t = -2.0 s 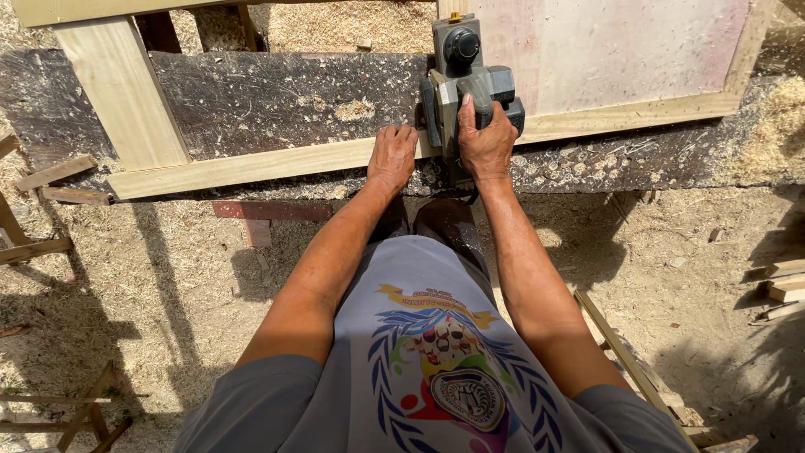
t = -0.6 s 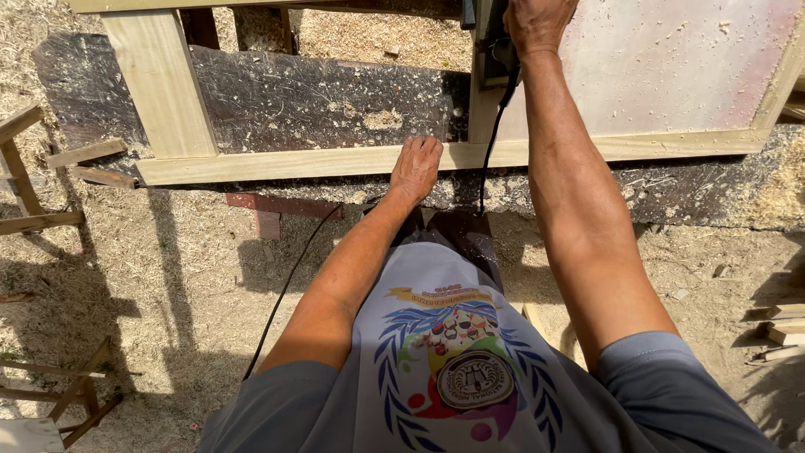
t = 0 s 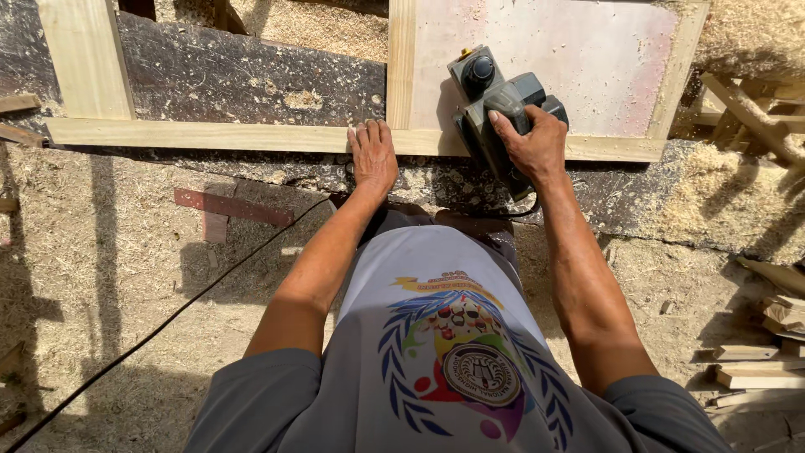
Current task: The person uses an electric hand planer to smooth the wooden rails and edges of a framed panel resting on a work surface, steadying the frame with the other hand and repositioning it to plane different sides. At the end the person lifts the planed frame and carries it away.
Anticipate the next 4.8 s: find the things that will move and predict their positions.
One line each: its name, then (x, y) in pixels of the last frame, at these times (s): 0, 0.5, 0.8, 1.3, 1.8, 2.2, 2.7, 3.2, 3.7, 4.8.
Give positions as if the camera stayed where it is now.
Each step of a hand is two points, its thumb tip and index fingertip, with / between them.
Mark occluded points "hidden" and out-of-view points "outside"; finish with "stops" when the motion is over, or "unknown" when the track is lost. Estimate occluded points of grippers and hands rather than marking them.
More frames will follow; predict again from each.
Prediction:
grey electric hand planer: (503, 116) (652, 170) (694, 177) (666, 207) (661, 211) (612, 204) (593, 203) (552, 200) (507, 193) (378, 178)
wooden frame with pinkish panel: (401, 53) (401, 53) (394, 94) (391, 148) (444, 141) stops
left hand: (385, 147)/(378, 120) (503, 166)/(517, 126) (514, 159)/(522, 135) (493, 183)/(498, 166) (469, 183)/(441, 161) (487, 181)/(465, 161) (484, 173)/(462, 161) (428, 173)/(406, 164) (403, 172)/(386, 163) (341, 190)/(329, 185)
right hand: (494, 113)/(509, 119) (647, 169)/(650, 166) (688, 185)/(693, 183) (669, 231)/(678, 217) (675, 231)/(678, 217) (626, 229)/(636, 215) (604, 225)/(618, 212) (562, 222)/(577, 208) (515, 213)/(530, 197) (375, 190)/(391, 173)

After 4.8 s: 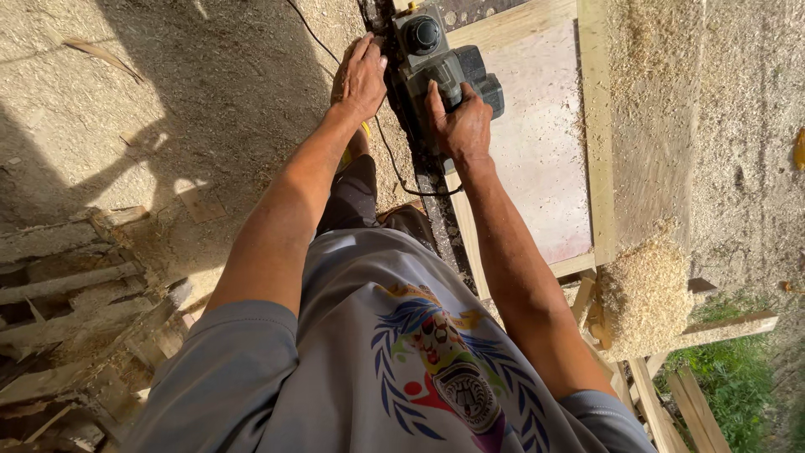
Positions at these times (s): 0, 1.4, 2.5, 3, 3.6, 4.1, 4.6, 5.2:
grey electric hand planer: (441, 81) outside outside outside outside (529, 11) (510, 218) (494, 244)
left hand: (387, 46)/(381, 29) outside outside outside outside outside (419, 155)/(446, 98) (423, 129)/(451, 59)
right hand: (431, 84)/(448, 93) outside outside outside outside outside/(531, 25) (532, 210)/(506, 222) (514, 240)/(489, 246)

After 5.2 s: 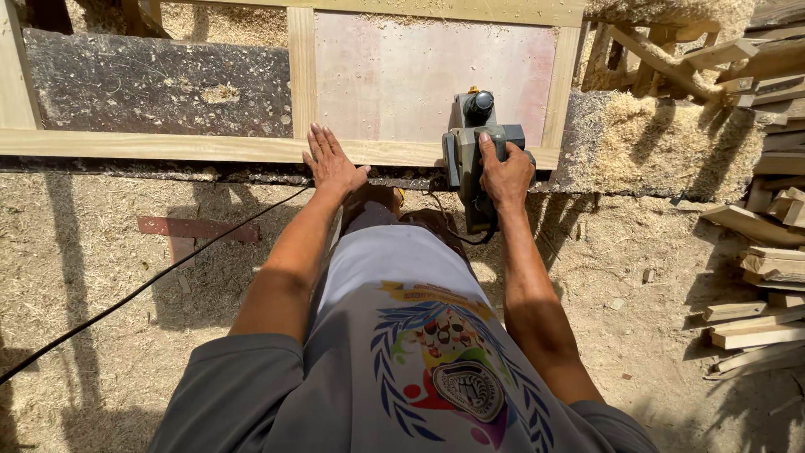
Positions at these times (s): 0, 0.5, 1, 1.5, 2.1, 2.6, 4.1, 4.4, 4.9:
grey electric hand planer: (482, 154) (469, 120) (498, 61) (596, 18) (585, 14) (549, 15) outside outside outside
left hand: (369, 168)/(323, 127) (404, 149)/(375, 111) (409, 139)/(366, 115) (455, 131)/(403, 123) (487, 114)/(422, 100) (493, 111)/(429, 98) (357, 100)/(293, 85) (360, 104)/(298, 82) (363, 97)/(303, 81)
right hand: (483, 134)/(485, 157) (477, 96)/(477, 127) (501, 44)/(509, 60) (605, 21)/(608, 22) (600, 27)/(600, 27) (565, 27)/(565, 23) outside outside outside

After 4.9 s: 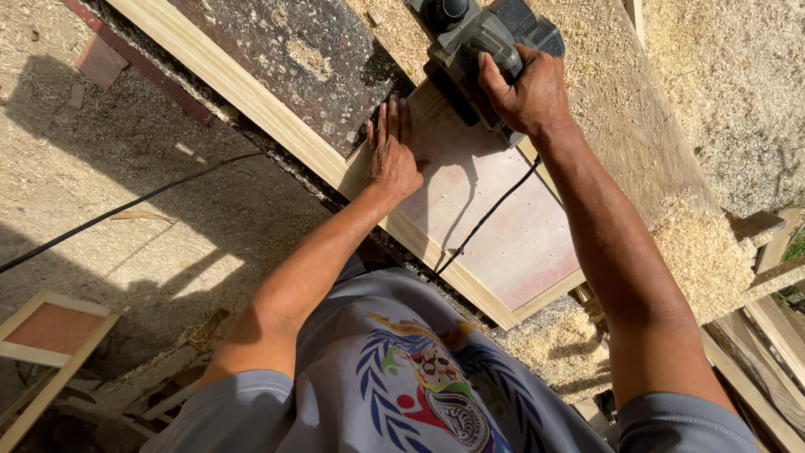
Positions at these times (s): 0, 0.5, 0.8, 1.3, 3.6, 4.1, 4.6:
grey electric hand planer: (484, 53) (454, 11) outside outside hidden (457, 29) (495, 317)
left hand: (433, 161)/(399, 100) (394, 123)/(374, 71) (322, 39)/outside outside outside outside (430, 205)/(439, 151)
right hand: (486, 58)/(498, 71) (450, 11)/(467, 26) outside outside unknown

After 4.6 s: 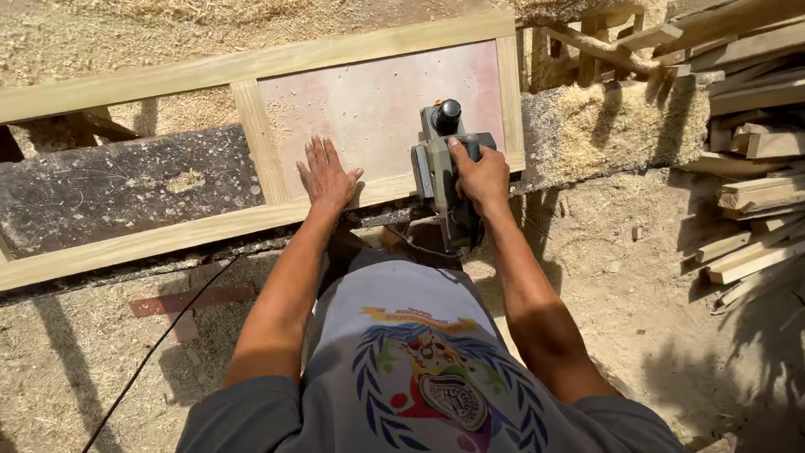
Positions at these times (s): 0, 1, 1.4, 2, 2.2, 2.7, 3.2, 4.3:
grey electric hand planer: (450, 170) (525, 158) (550, 106) (522, 27) (518, 18) (519, 22) (492, 27) (393, 36)
left hand: (361, 171)/(321, 138) (431, 176)/(411, 132) (460, 168)/(427, 134) (446, 153)/(405, 133) (436, 157)/(394, 139) (447, 148)/(404, 127) (450, 148)/(408, 126) (437, 141)/(386, 122)
right hand: (450, 140)/(456, 166) (531, 141)/(527, 164) (547, 93)/(546, 107) (526, 33)/(529, 30) (528, 21)/(531, 18) (540, 29)/(535, 24) (512, 32)/(507, 27) (402, 43)/(412, 39)

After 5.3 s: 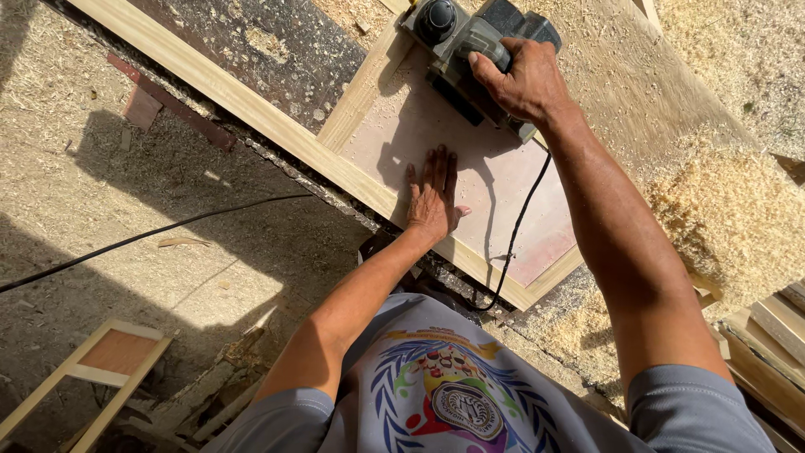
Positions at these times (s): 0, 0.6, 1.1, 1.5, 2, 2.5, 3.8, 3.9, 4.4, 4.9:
grey electric hand planer: (478, 55) (518, 175) (465, 257) (397, 268) (342, 197) (328, 162) (400, 39) (392, 65) (349, 181) (374, 238)
left hand: (470, 209)/(450, 154) (445, 169)/(438, 134) (438, 232)/(445, 206) (388, 230)/(387, 209) (338, 116)/(343, 97) (284, 128)/(286, 107) (284, 127)/(293, 112) (283, 126)/(294, 108) (348, 149)/(365, 118) (388, 198)/(388, 178)
right hand: (474, 57)/(494, 50) (499, 174)/(515, 178) (438, 286)/(458, 273) (369, 288)/(393, 277) (335, 198)/(342, 211) (320, 164)/(329, 178) (410, 23)/(404, 56) (400, 46)/(394, 78) (320, 179)/(340, 190) (346, 240)/(367, 245)

